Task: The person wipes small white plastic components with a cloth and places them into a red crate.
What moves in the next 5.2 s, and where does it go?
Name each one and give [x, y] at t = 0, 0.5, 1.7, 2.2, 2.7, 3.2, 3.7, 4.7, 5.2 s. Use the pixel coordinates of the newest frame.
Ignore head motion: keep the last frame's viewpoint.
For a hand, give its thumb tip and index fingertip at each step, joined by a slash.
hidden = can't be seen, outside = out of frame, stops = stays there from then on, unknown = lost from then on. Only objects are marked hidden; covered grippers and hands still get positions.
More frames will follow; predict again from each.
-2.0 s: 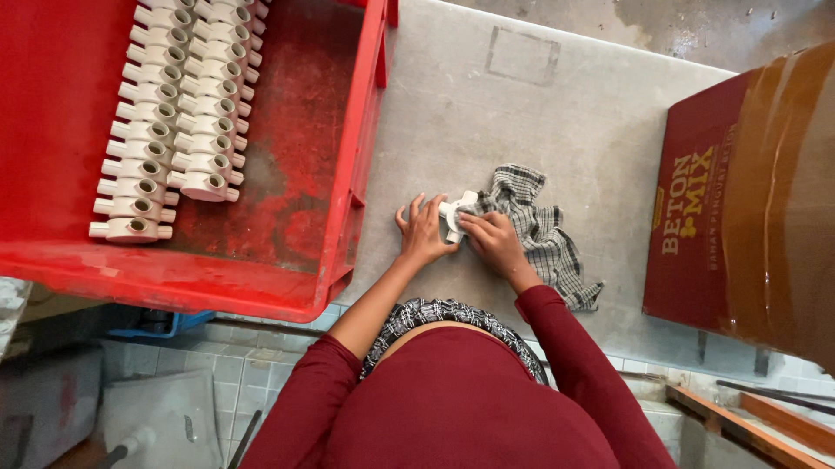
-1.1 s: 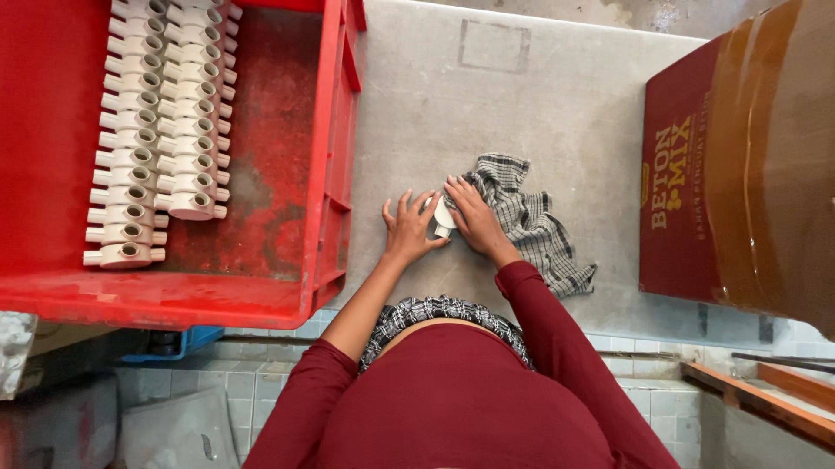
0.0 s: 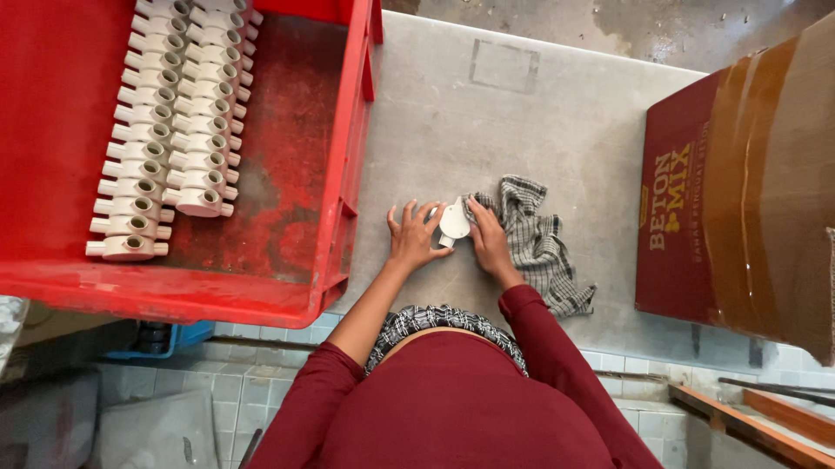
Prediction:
black and white checkered cloth: [536, 245] [527, 244] [537, 248] [523, 246] [529, 247] [534, 268] [540, 269] [549, 249] [573, 247]
white round plastic junction box: [454, 221] [446, 229] [463, 226] [458, 225] [452, 225] [471, 218] [471, 217] [464, 222] [471, 221]
left hand: [448, 252]/[443, 207] [447, 252]/[432, 195] [453, 254]/[450, 208] [447, 248]/[441, 196] [449, 253]/[446, 198] [471, 246]/[452, 208] [466, 246]/[454, 204] stops
right hand: [473, 223]/[466, 201] [450, 214]/[443, 205] [483, 229]/[480, 218] [446, 239]/[440, 231] [477, 251]/[470, 251] [476, 248]/[484, 238] [481, 242]/[485, 234] [472, 221]/[471, 204] [509, 234]/[502, 218]

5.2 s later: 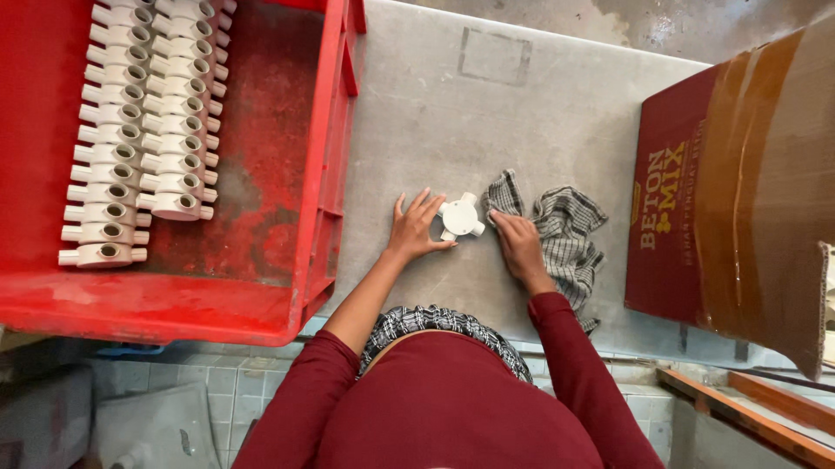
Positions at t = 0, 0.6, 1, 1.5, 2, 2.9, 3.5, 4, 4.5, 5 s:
black and white checkered cloth: [564, 242] [530, 235] [535, 244] [543, 251] [547, 260] [538, 255] [548, 252] [535, 248] [533, 243] [530, 241]
right hand: [499, 229]/[491, 213] [454, 207]/[450, 200] [477, 211]/[475, 195] [476, 211]/[483, 219] [486, 217]/[487, 211] [456, 246]/[458, 228] [488, 250]/[489, 239] [467, 212]/[475, 203] [450, 223]/[453, 198] [453, 210]/[454, 200]

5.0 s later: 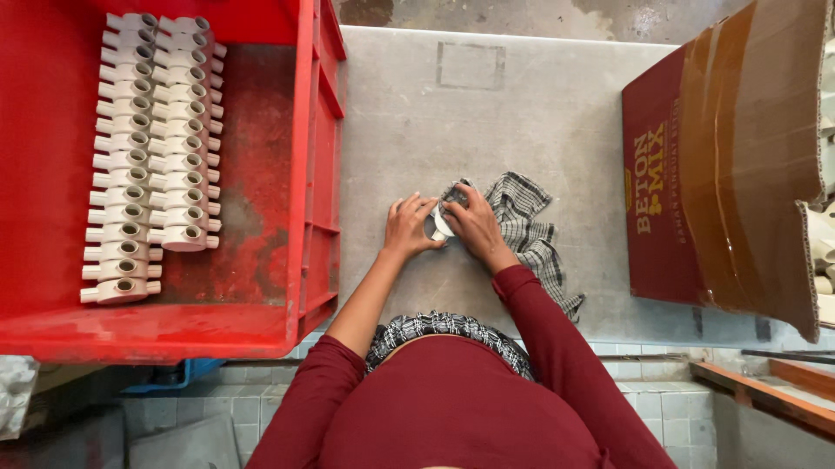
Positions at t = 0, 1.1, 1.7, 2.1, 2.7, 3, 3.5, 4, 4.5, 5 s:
black and white checkered cloth: [523, 234] [525, 240] [538, 244] [539, 243] [542, 240] [544, 236] [542, 230] [527, 220] stops
white round plastic junction box: [444, 221] [450, 215] [454, 218] [454, 219] [453, 219] [452, 219] [450, 219] [448, 216] [446, 190] [351, 114]
left hand: [442, 247]/[438, 201] [443, 247]/[440, 202] [445, 246]/[439, 203] [443, 247]/[440, 203] [443, 248]/[440, 203] [443, 246]/[431, 187] [442, 249]/[429, 191] [430, 200]/[432, 219] [418, 177]/[426, 179] [292, 115]/[307, 86]
right hand: [445, 213]/[445, 203] [446, 236]/[439, 226] [475, 219]/[472, 214] [476, 218]/[471, 216] [477, 199]/[474, 195] [476, 195]/[473, 189] [493, 195]/[490, 188] [456, 216]/[467, 207] [463, 191]/[470, 174] [390, 128]/[393, 84]

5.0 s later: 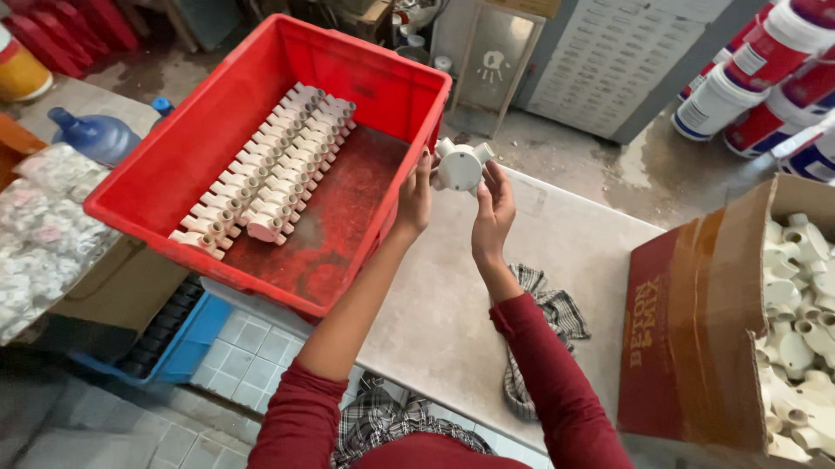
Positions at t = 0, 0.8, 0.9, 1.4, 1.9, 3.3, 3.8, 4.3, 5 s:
white round plastic junction box: [461, 168] [270, 161] [264, 175] [247, 222] [266, 232] hidden hidden hidden hidden
left hand: [433, 151]/[439, 146] [225, 128]/[244, 137] [224, 133]/[243, 152] [212, 158]/[228, 196] [231, 173]/[241, 213] [366, 135]/[371, 138] [651, 289]/[665, 282] outside outside/[793, 276]
right hand: [481, 185]/[492, 162] [286, 173]/[298, 150] [282, 182]/[291, 162] [276, 218]/[279, 221] [294, 237]/[296, 241] [334, 183]/[338, 172] [637, 317]/[633, 305] outside [803, 309]/[778, 312]

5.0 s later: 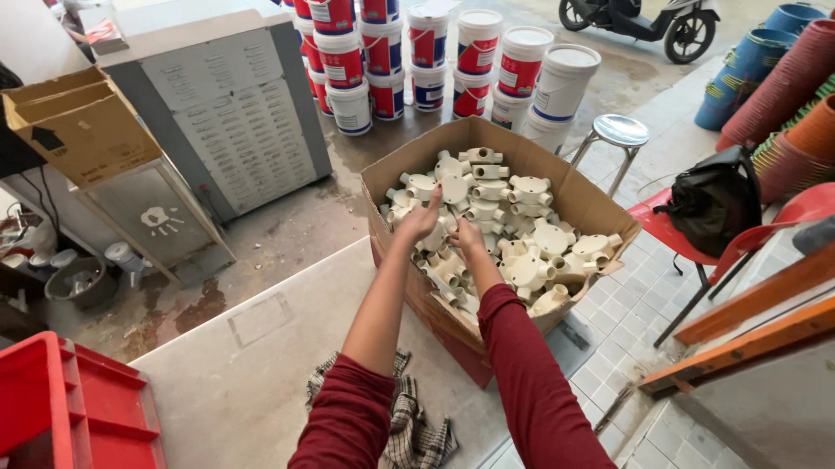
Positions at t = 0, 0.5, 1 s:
white round plastic junction box: [441, 231] [440, 230] [448, 195]
left hand: [442, 185]/[425, 213] [449, 184]/[420, 215] [432, 157]/[419, 176]
right hand: [456, 216]/[455, 224] [444, 219]/[444, 230] [463, 203]/[465, 197]

